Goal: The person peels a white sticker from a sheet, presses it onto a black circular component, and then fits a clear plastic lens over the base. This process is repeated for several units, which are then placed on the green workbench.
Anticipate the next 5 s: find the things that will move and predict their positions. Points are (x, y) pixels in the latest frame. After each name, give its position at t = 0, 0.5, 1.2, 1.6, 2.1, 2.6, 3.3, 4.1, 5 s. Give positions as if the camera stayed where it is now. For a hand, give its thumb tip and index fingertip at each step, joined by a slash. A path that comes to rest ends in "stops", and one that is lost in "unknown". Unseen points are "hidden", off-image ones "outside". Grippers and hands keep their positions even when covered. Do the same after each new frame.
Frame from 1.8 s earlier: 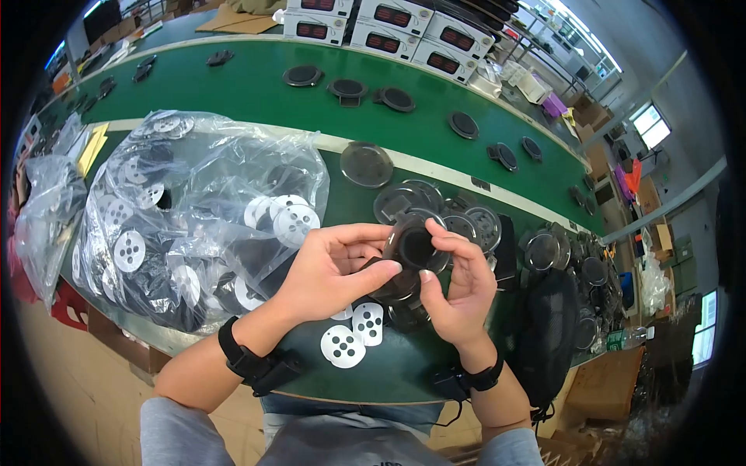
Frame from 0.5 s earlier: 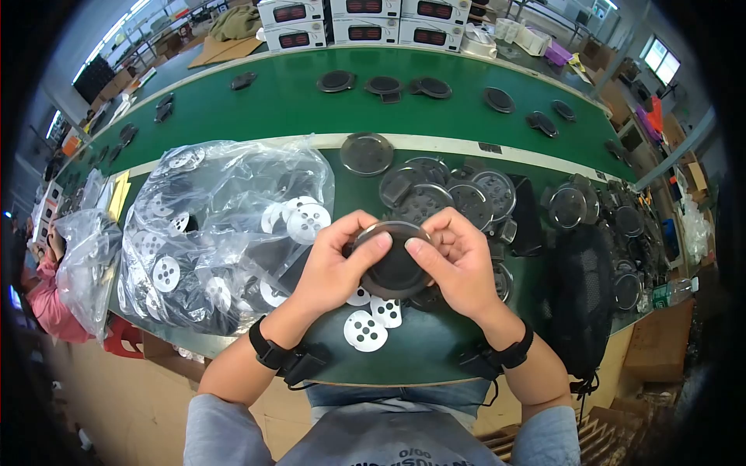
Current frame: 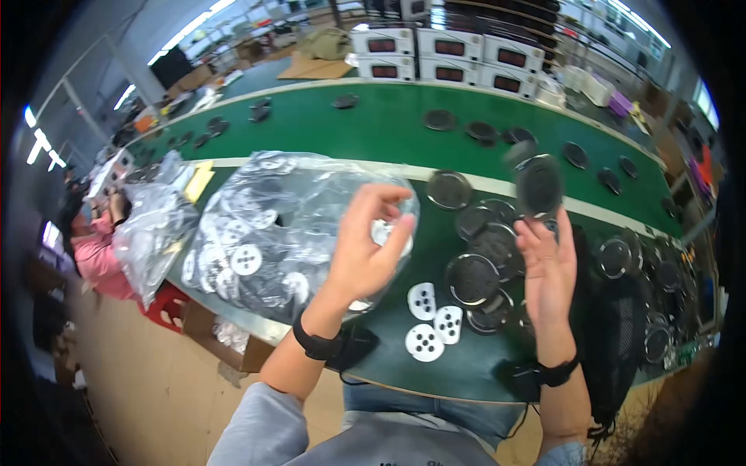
smoky clear round plastic lens: (539, 186) (662, 195) stops
black round adhesive pad: hidden hidden (417, 234) (479, 257) (481, 253) (479, 257) (481, 257) (488, 267) (539, 243)
left hand: (394, 213)/(400, 195) (300, 245)/(304, 237) (404, 231)/(401, 218) (459, 257)/(471, 253) (466, 281)/(467, 269) (468, 282)/(467, 275) (468, 281)/(469, 275) (472, 282)/(473, 275) (486, 234)/(483, 218)
right hand: (541, 233)/(549, 208) (506, 255)/(520, 214) (482, 281)/(482, 253) (496, 261)/(500, 256) (482, 277)/(487, 265) (484, 282)/(485, 271) (486, 283)/(488, 273) (486, 287)/(495, 283) (513, 267)/(536, 249)

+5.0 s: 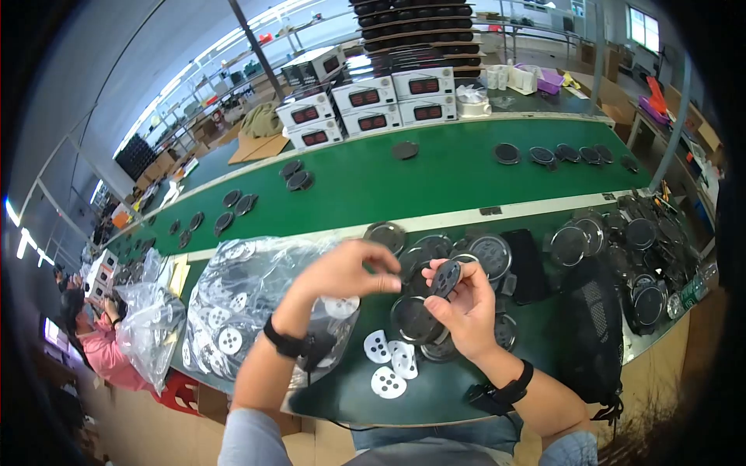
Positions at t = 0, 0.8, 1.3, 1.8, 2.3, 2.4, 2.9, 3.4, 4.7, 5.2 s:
smoky clear round plastic lens: (385, 236) (385, 236) (377, 242) (382, 292) (371, 305) (371, 304) (364, 306) (361, 306) (395, 207) (448, 178)
smoky clear round plastic lens: (404, 150) (423, 135) (454, 202) stops
black round adhesive pad: (445, 277) (488, 246) (437, 285) (401, 307) (353, 299) (355, 297) (355, 299) (347, 300) (393, 208) (448, 178)
left hand: (402, 280)/(400, 266) (400, 135)/(407, 138) (380, 251)/(376, 226) (373, 297)/(371, 272) (384, 334)/(376, 296) (385, 335)/(378, 297) (384, 333)/(380, 298) (387, 332)/(383, 299) (264, 285)/(263, 285) (270, 317)/(255, 309)
right hand: (423, 306)/(446, 283) (427, 300)/(448, 280) (423, 300)/(442, 280) (408, 325)/(417, 289) (403, 318)/(407, 282) (403, 318)/(408, 282) (400, 323)/(408, 284) (399, 326)/(408, 286) (433, 283)/(442, 247) (410, 314)/(417, 269)

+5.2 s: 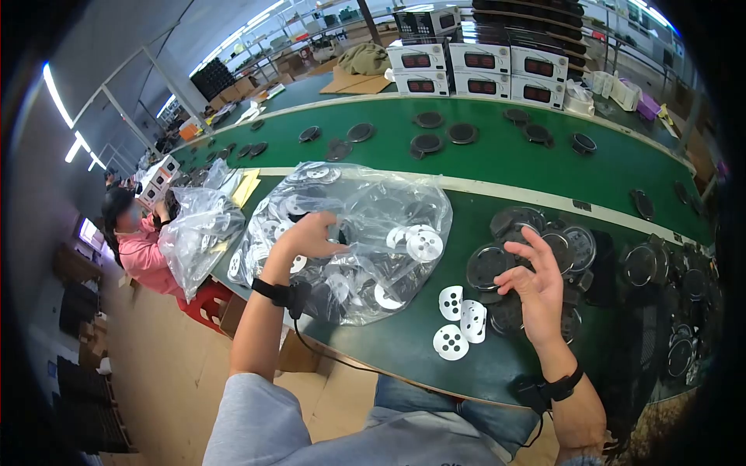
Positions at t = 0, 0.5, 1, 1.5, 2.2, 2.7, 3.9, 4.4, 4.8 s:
black round adhesive pad: hidden (401, 222) (496, 257) (503, 258) (500, 258) (500, 259) (500, 264) (498, 262) (495, 269)
left hand: (345, 244)/(331, 233) (400, 223)/(399, 215) (475, 248)/(486, 259) (485, 276)/(491, 270) (484, 276)/(489, 271) (486, 277)/(490, 273) (486, 282)/(491, 278) (485, 283)/(490, 277) (483, 271)/(483, 269)
right hand: (516, 271)/(526, 231) (500, 279)/(496, 263) (516, 269)/(513, 255) (504, 277)/(507, 265) (504, 279)/(505, 268) (504, 280)/(506, 268) (506, 285)/(506, 274) (502, 284)/(507, 275) (506, 286)/(514, 281)

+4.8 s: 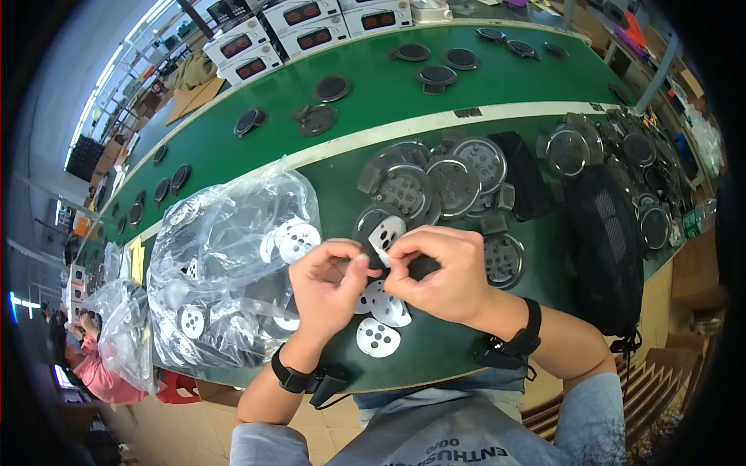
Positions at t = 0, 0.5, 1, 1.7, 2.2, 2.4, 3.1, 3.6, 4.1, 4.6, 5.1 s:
smoky clear round plastic lens: (317, 120) (317, 120) (361, 104) (331, 105) (367, 149) (341, 159) (339, 229) (322, 245) (322, 241) (323, 244) (321, 247)
smoky clear round plastic lens: hidden hidden hidden hidden (365, 212) (343, 216) stops
black round adhesive pad: (373, 248) (360, 246) (409, 216) (437, 190) (435, 192) (423, 206) (385, 232) (379, 216) (384, 216) (383, 221) (376, 219)
white perforated backing paper: (387, 234) (374, 337) stops
left hand: (361, 256)/(360, 253) (343, 242)/(349, 248) (366, 120)/(347, 96) (363, 151)/(332, 133) (341, 155)/(331, 144) (319, 175)/(318, 147) (331, 237)/(347, 232) (365, 260)/(360, 231) (365, 260)/(356, 226) (366, 261)/(359, 227) (361, 257)/(357, 228)
right hand: (395, 264)/(403, 254) (376, 280)/(379, 252) (398, 260)/(421, 226) (432, 221)/(450, 195) (436, 220)/(441, 192) (423, 245)/(430, 204) (403, 263)/(389, 225) (403, 233)/(396, 201) (410, 220)/(399, 197) (407, 224)/(395, 203) (403, 230)/(391, 212)

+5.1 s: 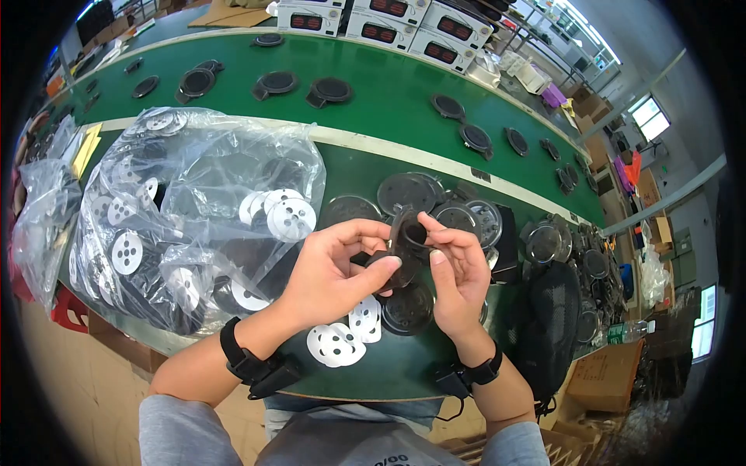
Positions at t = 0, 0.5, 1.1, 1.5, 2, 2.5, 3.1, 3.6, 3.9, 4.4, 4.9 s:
smoky clear round plastic lens: (404, 247) (387, 249) (379, 251) (378, 247) (381, 242) (381, 235) (387, 238) (402, 242) stops
black round adhesive pad: (414, 235) (394, 245) (387, 249) (385, 248) (402, 243) (429, 239) (433, 240) (416, 234) (419, 238) (418, 236) (415, 229)
left hand: (394, 265)/(397, 236) (383, 253)/(390, 229) (402, 271)/(398, 230) (404, 274)/(397, 228) (395, 258)/(389, 225) (376, 240)/(376, 220) (382, 245)/(380, 224) (399, 280)/(393, 227) (402, 286)/(397, 230) (405, 288)/(397, 230) (401, 280)/(396, 226)
right hand: (435, 255)/(433, 235) (417, 273)/(423, 246) (409, 283)/(425, 249) (413, 281)/(434, 248) (445, 263)/(445, 228) (460, 254)/(455, 201) (448, 263)/(457, 218) (433, 256)/(459, 217) (441, 247)/(458, 217) (439, 248)/(455, 219) (427, 254)/(450, 219)

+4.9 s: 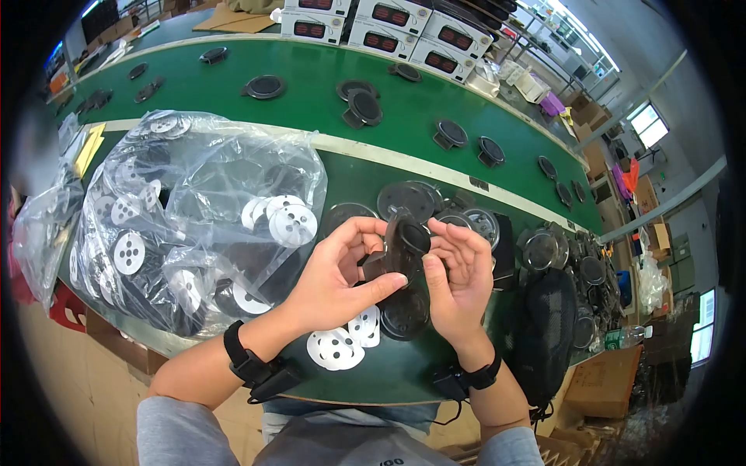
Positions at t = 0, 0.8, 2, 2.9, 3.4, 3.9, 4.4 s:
smoky clear round plastic lens: (403, 247) (377, 248) (359, 102) stops
black round adhesive pad: (414, 236) (382, 250) (360, 101) stops
white-backed round adhesive pad: hidden hidden hidden (430, 250) (414, 251) (411, 257) (410, 256)
left hand: (401, 284)/(396, 233) (392, 265)/(383, 228) (185, 230)/(174, 217) (398, 256)/(402, 247) (392, 284)/(392, 271) stops
right hand: (425, 260)/(448, 227) (406, 276)/(433, 238) (429, 256)/(427, 222) (428, 277)/(437, 266) (420, 283)/(426, 270) (421, 282)/(424, 275) (419, 286)/(422, 274)

